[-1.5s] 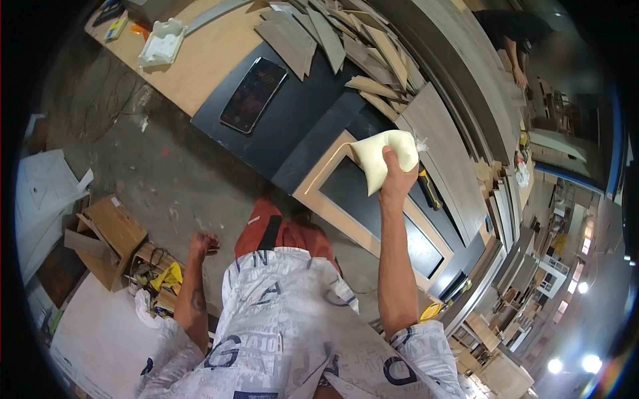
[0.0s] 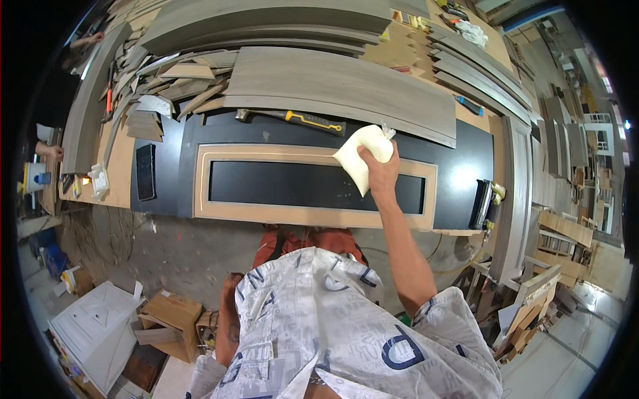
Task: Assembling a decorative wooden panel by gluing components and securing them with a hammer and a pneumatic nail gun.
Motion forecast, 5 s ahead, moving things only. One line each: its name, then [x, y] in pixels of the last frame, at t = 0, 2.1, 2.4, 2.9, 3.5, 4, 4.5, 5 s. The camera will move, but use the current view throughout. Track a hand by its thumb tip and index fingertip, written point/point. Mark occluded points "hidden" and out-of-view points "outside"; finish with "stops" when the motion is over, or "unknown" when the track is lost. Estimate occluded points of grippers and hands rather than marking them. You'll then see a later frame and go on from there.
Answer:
pale yellow glue bag: [363, 152] [450, 204] [448, 223] [440, 234] [389, 224] [319, 213] [261, 204] [221, 197]
left hand: [242, 315]/[239, 316] [247, 265]/[243, 263] [240, 256]/[237, 256] [242, 259]/[236, 260] [231, 277]/[230, 274] [223, 277]/[223, 282] [225, 279]/[228, 284] [234, 284]/[238, 290]
right hand: [361, 148]/[373, 141] [451, 199]/[460, 197] [450, 218]/[459, 217] [441, 229]/[453, 226] [386, 220]/[400, 211] [313, 209]/[329, 196] [252, 201]/[263, 185] [212, 196]/[220, 175]

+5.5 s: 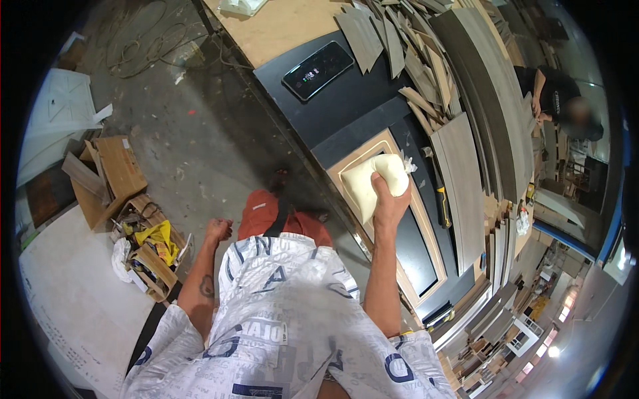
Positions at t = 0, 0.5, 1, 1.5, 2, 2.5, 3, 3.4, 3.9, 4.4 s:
pale yellow glue bag: [373, 181] [430, 183] [307, 147] [269, 13] outside stops
wide grey wood-grain panel: [462, 190] [462, 190] [462, 190] [462, 190] [462, 190] [462, 190] [455, 193] [451, 187] [426, 223] [401, 228]
left hand: [231, 220]/[230, 226] [249, 178]/[246, 188] [289, 96]/[308, 109] outside/[259, 0] [208, 3]/[216, 8] [342, 123]/[336, 124] [436, 117]/[422, 109] [434, 115]/[423, 107] [392, 171]/[385, 160] [354, 153]/[347, 141]
right hand: [377, 175]/[388, 166] [444, 183]/[431, 163] [336, 127]/[283, 131] [309, 1]/[272, 10] [329, 20]/[305, 29] [440, 242]/[433, 238] [455, 256]/[461, 265] [465, 250]/[463, 257] [464, 289]/[453, 294] [437, 299]/[435, 299]

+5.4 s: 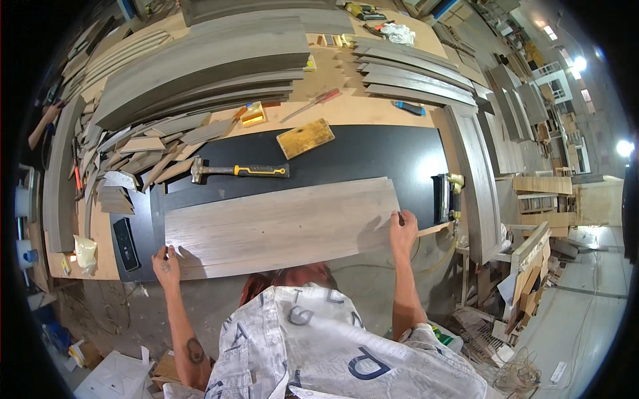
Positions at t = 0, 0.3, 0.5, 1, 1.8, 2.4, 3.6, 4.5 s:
wide grey wood-grain panel: [285, 227] [281, 229] [273, 228] [264, 228] [278, 228] [282, 233] [307, 226] [306, 226]
left hand: [170, 248]/[166, 250] [168, 248]/[165, 250] [159, 262]/[155, 261] [196, 273]/[198, 271] [188, 275]/[190, 273] [202, 275]/[209, 275] [194, 221]/[188, 231] [198, 249]/[190, 257]
right hand: [395, 214]/[404, 212] [392, 213]/[399, 211] [389, 213]/[395, 210] [393, 204]/[405, 195] [384, 212]/[393, 206] [392, 214]/[400, 207] [397, 181]/[401, 186] [397, 195]/[406, 196]

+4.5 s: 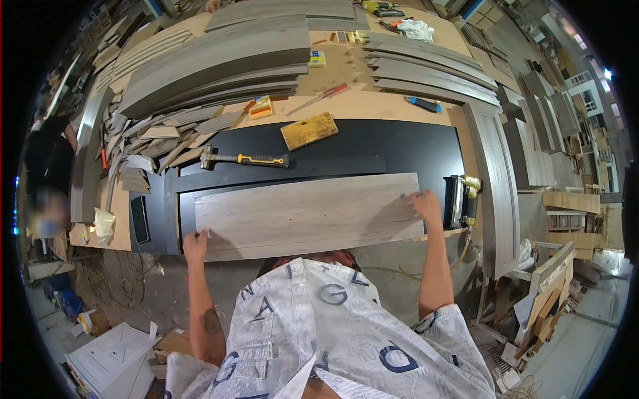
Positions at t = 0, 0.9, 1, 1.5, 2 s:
wide grey wood-grain panel: [308, 216] [326, 213] [331, 213] [369, 206] [359, 206]
left hand: [205, 228]/[198, 236] [389, 202]/[385, 187] [402, 190]/[399, 175] [400, 180]/[395, 171] [399, 178]/[393, 171]
right hand: [409, 195]/[419, 198] [411, 243]/[422, 229] [409, 242]/[418, 232] [410, 244]/[415, 238] [409, 246]/[412, 236]

